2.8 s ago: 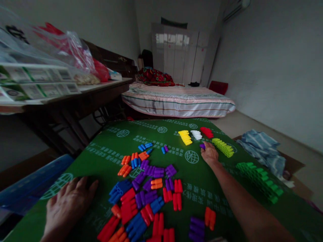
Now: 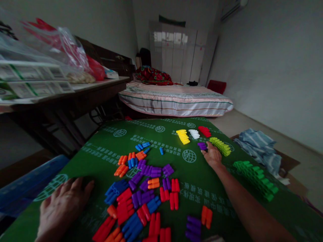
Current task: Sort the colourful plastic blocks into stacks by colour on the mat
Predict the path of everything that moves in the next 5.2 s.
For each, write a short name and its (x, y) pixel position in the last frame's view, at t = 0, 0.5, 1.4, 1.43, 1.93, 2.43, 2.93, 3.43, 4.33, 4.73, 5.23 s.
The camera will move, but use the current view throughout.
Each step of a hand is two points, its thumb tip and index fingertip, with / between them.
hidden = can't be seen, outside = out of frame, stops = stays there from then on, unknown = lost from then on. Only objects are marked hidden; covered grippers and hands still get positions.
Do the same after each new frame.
right hand: (203, 151)/(206, 143) (196, 155)/(195, 151) (130, 192)/(128, 190) (131, 191)/(128, 187) (204, 152)/(209, 144) (203, 151)/(208, 144) (205, 154)/(212, 147) (206, 158)/(212, 151) (207, 157)/(212, 149) stops

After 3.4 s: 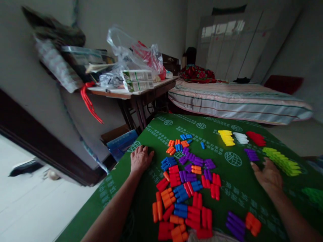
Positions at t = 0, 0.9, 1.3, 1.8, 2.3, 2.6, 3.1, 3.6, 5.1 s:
purple plastic block: (208, 175) (208, 175) (208, 175) (208, 175) (208, 175) (208, 175) (208, 175) (209, 173) (255, 157)
left hand: (153, 152)/(148, 148) (153, 150)/(148, 146) (153, 149)/(148, 146) (153, 149)/(148, 145) (154, 151)/(149, 147) (153, 151)/(149, 147) (153, 151)/(148, 147) (153, 150)/(149, 148) (198, 176)/(198, 169)
right hand: (252, 162)/(263, 157) (255, 161)/(264, 156) (255, 161)/(263, 154) (256, 162)/(262, 155) (257, 163)/(261, 156) (258, 163)/(258, 157) (214, 176)/(205, 173) (214, 177)/(206, 175) (253, 159)/(260, 151)

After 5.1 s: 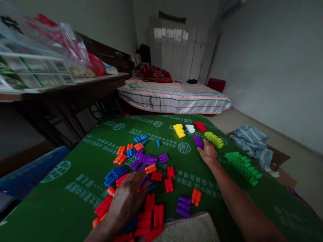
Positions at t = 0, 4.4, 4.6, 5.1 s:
right hand: (199, 148)/(203, 140) (203, 163)/(202, 157) (203, 175)/(201, 169) (191, 208)/(184, 203)

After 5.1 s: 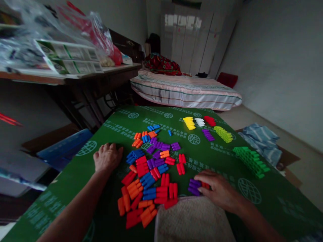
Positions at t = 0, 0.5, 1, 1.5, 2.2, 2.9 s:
wide purple plastic block: (195, 187) (189, 186) (196, 168) (200, 172) (197, 171) (194, 170)
right hand: (200, 186)/(193, 183) (196, 189)/(193, 192) (197, 172)/(196, 171) (199, 175)/(197, 174) (163, 160)/(163, 161) (152, 156)/(151, 156)

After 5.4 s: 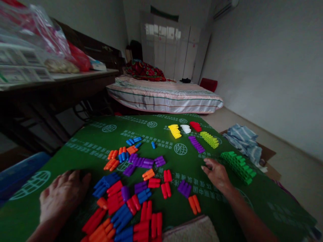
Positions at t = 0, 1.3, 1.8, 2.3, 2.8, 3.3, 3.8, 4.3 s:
purple plastic block: (148, 163) (148, 163) (146, 166) (187, 161) (190, 164) (195, 136) stops
right hand: (203, 167)/(202, 160) (177, 187)/(175, 181) (146, 170)/(147, 168) (187, 165)/(181, 160) (189, 169)/(188, 164) (195, 138)/(194, 135) stops

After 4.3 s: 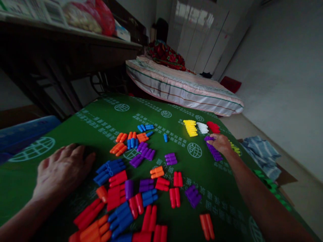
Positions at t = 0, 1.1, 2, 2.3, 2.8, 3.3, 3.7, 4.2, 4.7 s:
purple plastic block: (142, 147) (142, 147) (142, 147) (140, 149) (183, 164) (196, 169) (199, 167) (205, 160) (213, 144)
right hand: (208, 141)/(209, 138) (198, 146)/(197, 143) (144, 157)/(145, 153) (140, 151)/(139, 150) (184, 170)/(179, 164) (200, 171)/(193, 164) (203, 173)/(195, 162) (205, 163)/(204, 156) (213, 146)/(217, 138)

